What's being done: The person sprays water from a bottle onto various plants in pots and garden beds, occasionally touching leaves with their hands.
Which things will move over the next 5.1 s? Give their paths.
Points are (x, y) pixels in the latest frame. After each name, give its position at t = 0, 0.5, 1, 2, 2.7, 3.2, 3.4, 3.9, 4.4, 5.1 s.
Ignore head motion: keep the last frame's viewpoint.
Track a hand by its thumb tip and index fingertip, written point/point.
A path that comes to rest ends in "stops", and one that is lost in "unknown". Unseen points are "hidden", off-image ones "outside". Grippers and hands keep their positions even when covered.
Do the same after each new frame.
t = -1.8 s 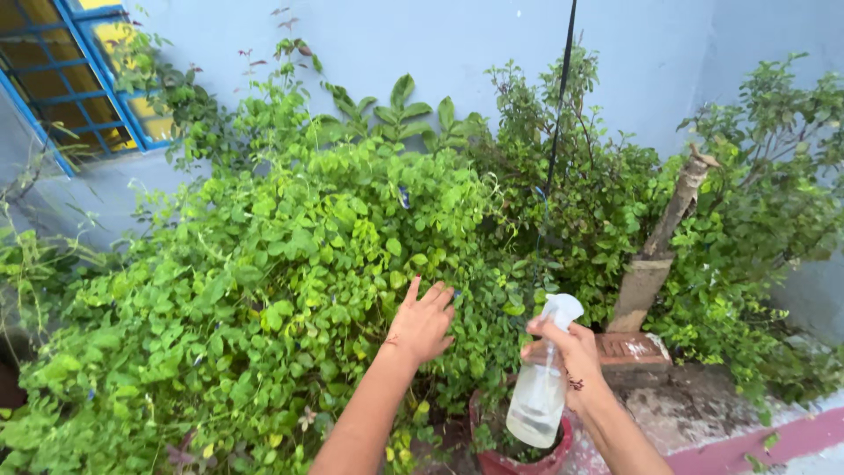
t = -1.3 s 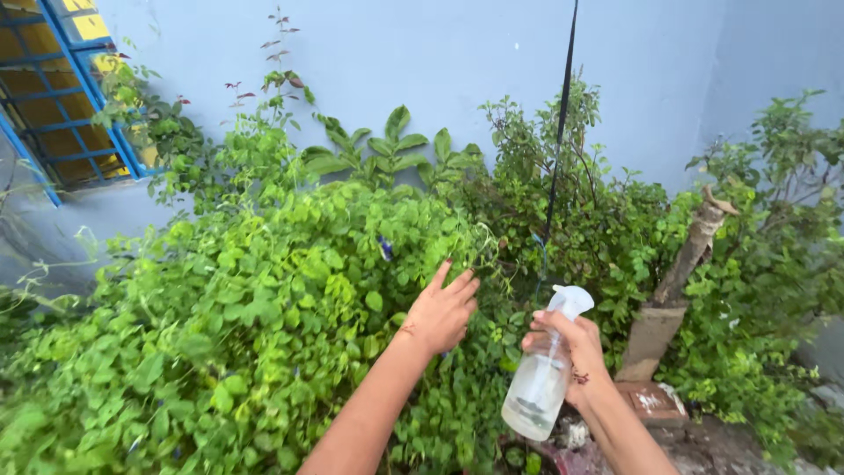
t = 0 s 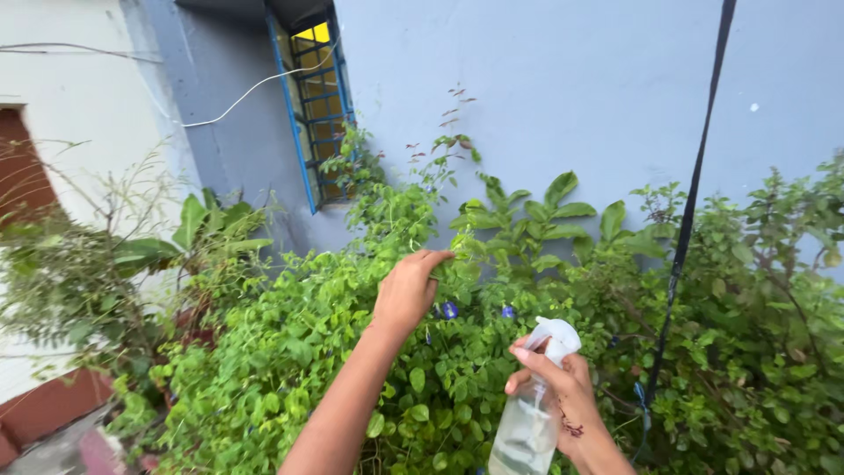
clear spray bottle with white trigger: (531, 412) (519, 409) (511, 418) outside outside outside outside outside outside outside
left hand: (427, 281)/(450, 254) (443, 300)/(448, 272) (449, 315)/(456, 287) (454, 379)/(449, 385) (608, 437)/(594, 427) (774, 396)/(753, 382) (761, 340)/(727, 302) (690, 270)/(652, 253) (694, 252)/(666, 235) (678, 257)/(670, 238)
right hand: (526, 355)/(520, 352) (513, 349)/(508, 352) (509, 357)/(508, 358) (531, 455)/(532, 461) outside outside outside (830, 340)/(834, 350) (822, 311)/(818, 308) outside

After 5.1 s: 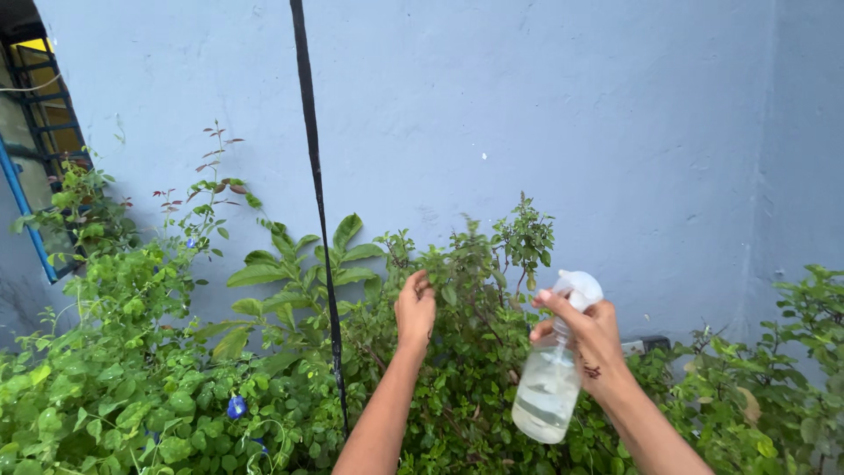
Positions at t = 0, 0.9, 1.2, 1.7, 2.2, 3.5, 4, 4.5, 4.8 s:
clear spray bottle with white trigger: (554, 364) (567, 434) (573, 456) outside outside outside outside outside outside
left hand: (427, 289)/(421, 269) (487, 329)/(458, 314) (498, 342)/(481, 333) (501, 343)/(501, 345) (489, 349)/(492, 349) (487, 358)/(489, 353) (406, 368)/(394, 346) (408, 379)/(396, 354) (405, 383)/(400, 355)
right hand: (548, 300)/(545, 306) (552, 368)/(552, 381) (557, 389)/(561, 405) (565, 410)/(570, 419) (560, 426)/(571, 441) (546, 428)/(553, 436) (501, 421)/(505, 432) (477, 435)/(487, 452) (477, 433)/(486, 450)

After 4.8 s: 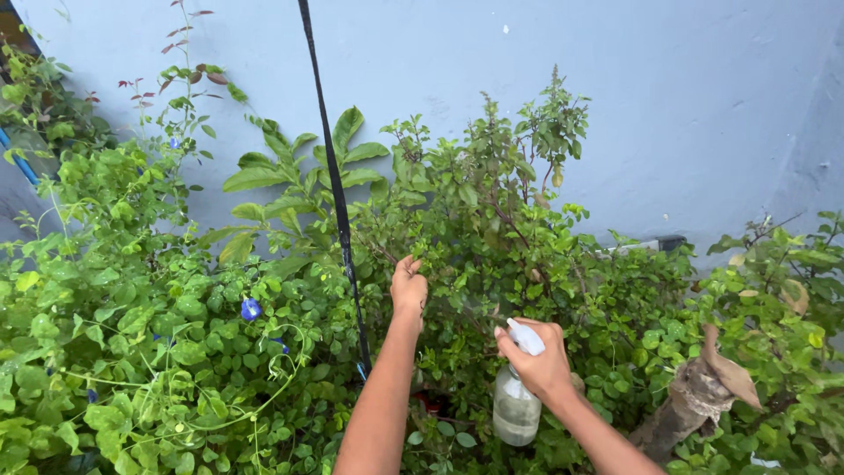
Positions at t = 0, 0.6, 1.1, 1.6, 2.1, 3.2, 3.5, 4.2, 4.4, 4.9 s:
clear spray bottle with white trigger: (518, 387) (534, 405) (613, 399) outside outside outside outside outside outside outside
left hand: (416, 286)/(410, 260) (422, 285)/(414, 261) (526, 261)/(509, 251) (807, 261)/(795, 260) outside outside outside outside outside outside
right hand: (496, 331)/(504, 346) (505, 342)/(518, 340) (595, 315)/(595, 333) outside outside outside outside outside outside outside

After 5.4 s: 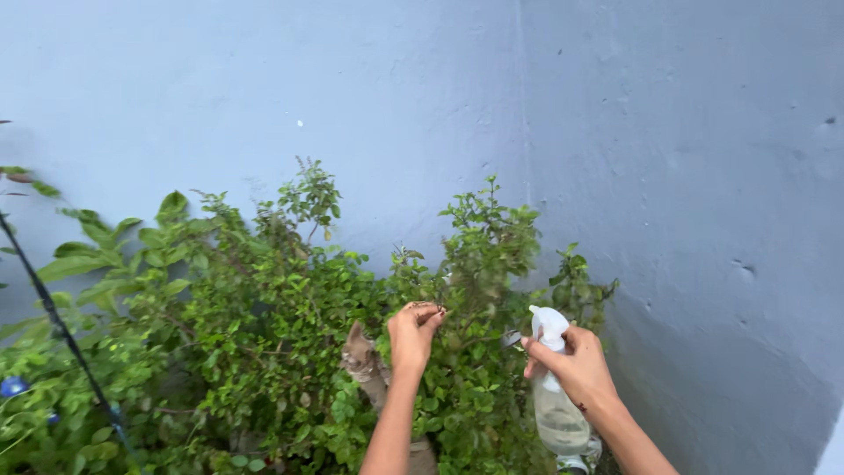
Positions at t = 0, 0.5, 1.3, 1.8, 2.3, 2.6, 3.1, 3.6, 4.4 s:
clear spray bottle with white trigger: (558, 388) (517, 390) (537, 364) (552, 406) (563, 430) (568, 448) outside outside outside
left hand: (437, 317)/(436, 309) (434, 326)/(432, 317) (442, 325)/(441, 316) (443, 323)/(440, 320) (455, 324)/(454, 324) (452, 328)/(450, 326) (469, 357)/(460, 351) (520, 464)/(505, 419) (449, 471)/(435, 419)
right hand: (525, 340)/(530, 345) (493, 342)/(492, 340) (518, 312)/(518, 322) (508, 365)/(512, 361) (522, 385)/(527, 389) (525, 400)/(529, 404) (530, 422)/(529, 390) (543, 473)/(546, 470) outside

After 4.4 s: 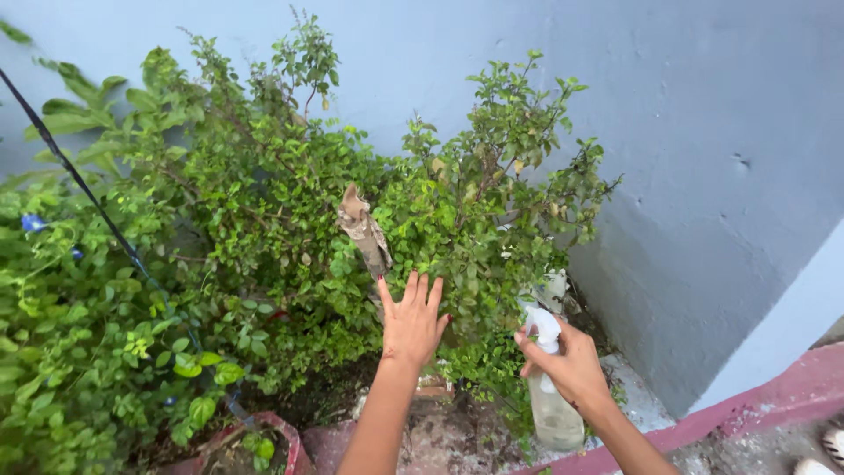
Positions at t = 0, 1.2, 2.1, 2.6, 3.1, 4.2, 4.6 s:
clear spray bottle with white trigger: (550, 385) (549, 370) (557, 412) (546, 394) (548, 391) (517, 391) (518, 387)
left hand: (447, 317)/(437, 276) (437, 310)/(425, 276) (432, 308)/(414, 276) (439, 313)/(423, 279) (441, 313)/(425, 278) (414, 314)/(421, 300) (413, 309)/(420, 297)
right hand: (522, 342)/(524, 334) (531, 327)/(525, 331) (531, 375)/(532, 374) (515, 356)/(516, 353) (511, 352)/(514, 349) (473, 353)/(478, 354) (472, 351)/(477, 353)

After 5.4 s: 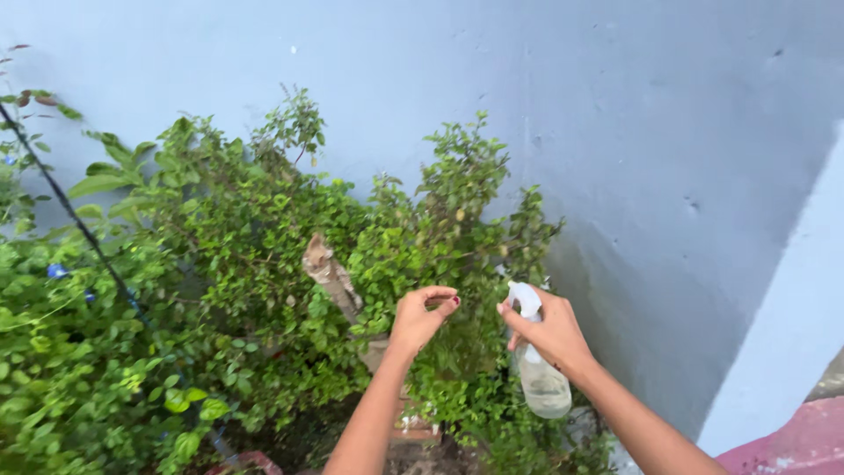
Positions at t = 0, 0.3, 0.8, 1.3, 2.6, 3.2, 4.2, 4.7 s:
clear spray bottle with white trigger: (538, 356) (603, 317) (595, 296) (546, 303) (594, 285) (577, 289) (569, 294) (568, 304)
left hand: (456, 303)/(454, 292) (565, 303)/(549, 267) (621, 299)/(574, 238) (549, 275)/(532, 263) (571, 247)/(563, 264) (562, 247)/(550, 259) (552, 253)/(539, 262) (555, 264)/(542, 272)
right hand: (501, 310)/(508, 313) (569, 264)/(577, 265) (558, 246)/(570, 240) (539, 223)/(533, 213) (526, 214)/(503, 202) (507, 251)/(484, 233) (521, 249)/(492, 222) (524, 249)/(495, 223)

